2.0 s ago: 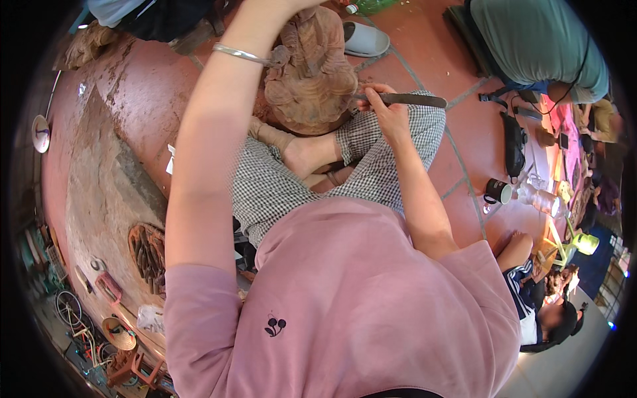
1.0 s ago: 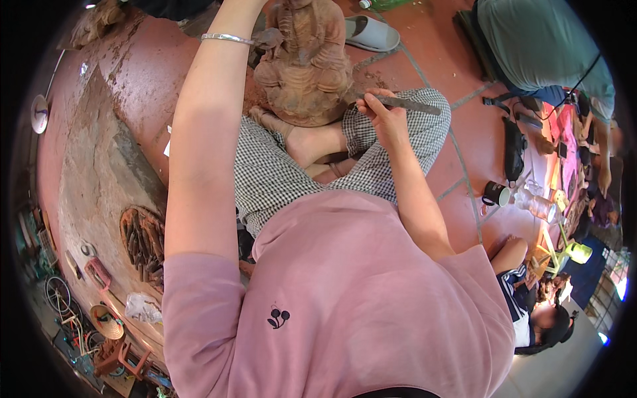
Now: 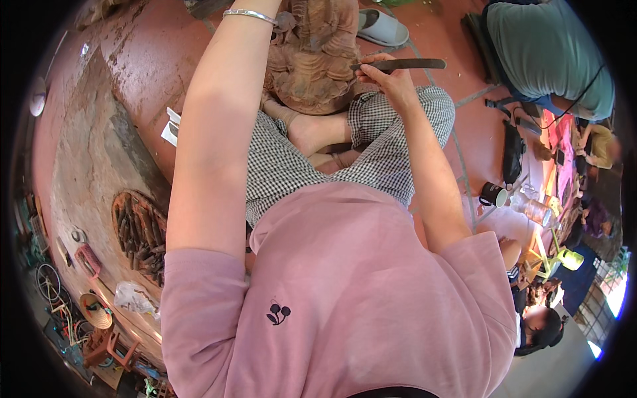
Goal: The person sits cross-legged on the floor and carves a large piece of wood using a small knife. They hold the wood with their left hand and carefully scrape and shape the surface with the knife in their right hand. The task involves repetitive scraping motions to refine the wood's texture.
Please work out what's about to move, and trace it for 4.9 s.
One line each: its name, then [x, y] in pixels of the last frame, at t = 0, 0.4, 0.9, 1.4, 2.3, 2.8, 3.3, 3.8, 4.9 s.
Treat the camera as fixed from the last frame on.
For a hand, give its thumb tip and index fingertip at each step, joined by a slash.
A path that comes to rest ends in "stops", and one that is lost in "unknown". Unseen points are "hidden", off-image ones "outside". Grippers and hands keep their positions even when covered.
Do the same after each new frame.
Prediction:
dark flat carving knife: [400, 64] [401, 58] [393, 53] [380, 68] [336, 44] [340, 62] [344, 51] [334, 49] [388, 61]
right hand: [365, 65]/[363, 60] [364, 63]/[362, 59] [355, 65]/[360, 59] [347, 70]/[354, 67] [329, 67]/[331, 59] [327, 71]/[333, 62] [332, 67]/[339, 63] [333, 69]/[341, 62] [350, 73]/[356, 68]

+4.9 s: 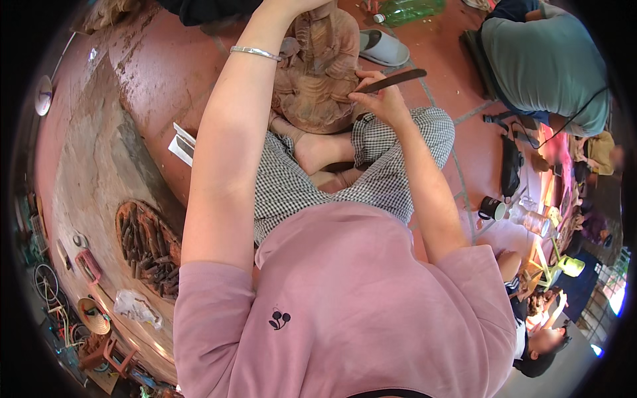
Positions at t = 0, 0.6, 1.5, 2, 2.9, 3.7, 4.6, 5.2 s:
carved wooden statue: [317, 70] [318, 70] [320, 71] [326, 75] [328, 79] [328, 69] [322, 71] [328, 69]
dark flat carving knife: [389, 82] [389, 52] [381, 49] [388, 61] [403, 60] [387, 51] [404, 94] [380, 105]
right hand: [353, 94]/[358, 89] [357, 80]/[360, 74] [355, 83]/[362, 74] [361, 85]/[365, 74] [373, 85]/[375, 79] [362, 78]/[365, 74] [365, 87]/[367, 88] [351, 94]/[357, 91]

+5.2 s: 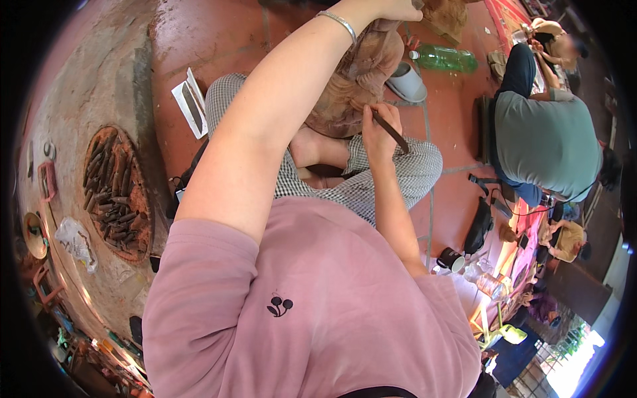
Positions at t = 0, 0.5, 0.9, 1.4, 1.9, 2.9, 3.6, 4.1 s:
dark flat carving knife: [388, 128] [396, 125] [385, 117] [397, 123] [380, 113] [415, 111] [413, 109] [413, 94]

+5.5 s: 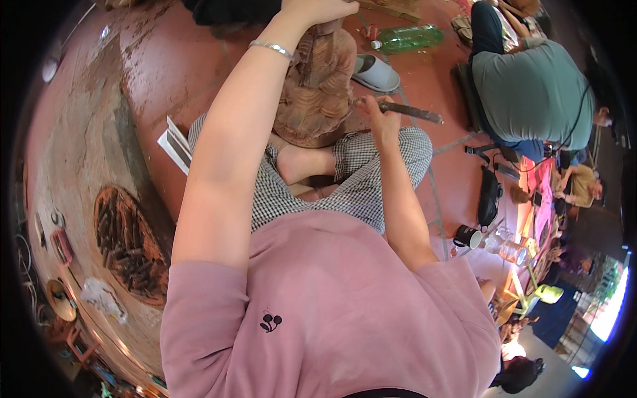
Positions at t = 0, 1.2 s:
dark flat carving knife: [403, 109] [349, 81]
left hand: [357, 1]/outside [337, 4]/outside
right hand: [368, 96]/[369, 101] [331, 111]/[335, 89]

